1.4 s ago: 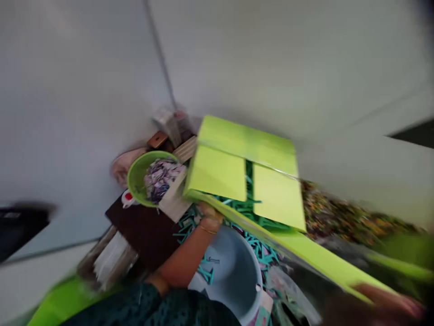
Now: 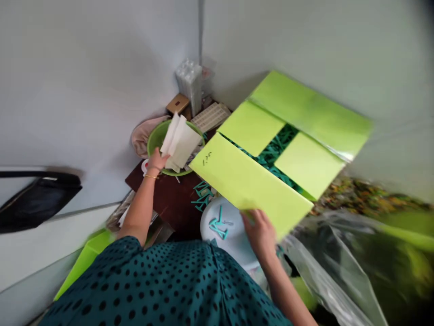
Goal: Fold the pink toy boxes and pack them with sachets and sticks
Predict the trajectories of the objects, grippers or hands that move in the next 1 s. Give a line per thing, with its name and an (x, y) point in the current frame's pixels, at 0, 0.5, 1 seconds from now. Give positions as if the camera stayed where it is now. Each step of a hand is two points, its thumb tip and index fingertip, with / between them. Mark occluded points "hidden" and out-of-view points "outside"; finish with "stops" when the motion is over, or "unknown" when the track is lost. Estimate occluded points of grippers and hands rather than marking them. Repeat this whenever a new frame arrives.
left hand: (166, 153)/(158, 145) (167, 173)/(169, 174) (176, 171)/(174, 159)
right hand: (249, 214)/(250, 218) (271, 212)/(270, 217) (254, 209)/(250, 205)

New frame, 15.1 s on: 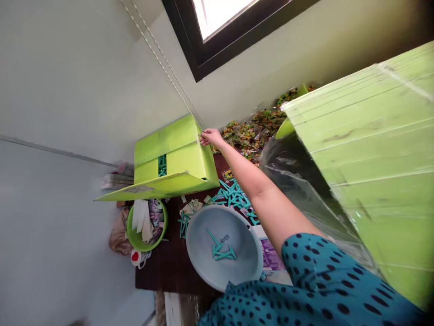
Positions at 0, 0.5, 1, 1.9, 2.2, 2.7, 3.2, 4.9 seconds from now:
lime green carton of teal sticks: (173, 163) (173, 163) (173, 163) (172, 171) (170, 174) (160, 181) (154, 182) (142, 190)
strip of clear packing tape: (173, 150) (173, 150) (172, 156) (144, 169) (143, 174) (141, 173) (147, 172) hidden
right hand: (200, 135)/(201, 136) (203, 146)/(204, 147) (186, 135)/(186, 138) (141, 169)/(141, 170) (148, 181)/(148, 182) (141, 171)/(140, 172) (148, 173)/(151, 173) (133, 278)/(137, 267)

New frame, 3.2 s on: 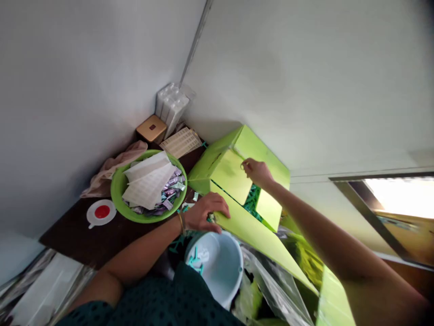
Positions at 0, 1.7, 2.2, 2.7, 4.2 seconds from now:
lime green carton of teal sticks: (243, 181) (293, 214) (268, 204) (259, 198) (265, 173)
left hand: (219, 228)/(227, 218) (137, 312)/(135, 316) unknown
right hand: (242, 164)/(241, 166) (217, 305)/(208, 283) (263, 275)/(257, 255) (263, 248)/(253, 239) (267, 237)/(269, 219)

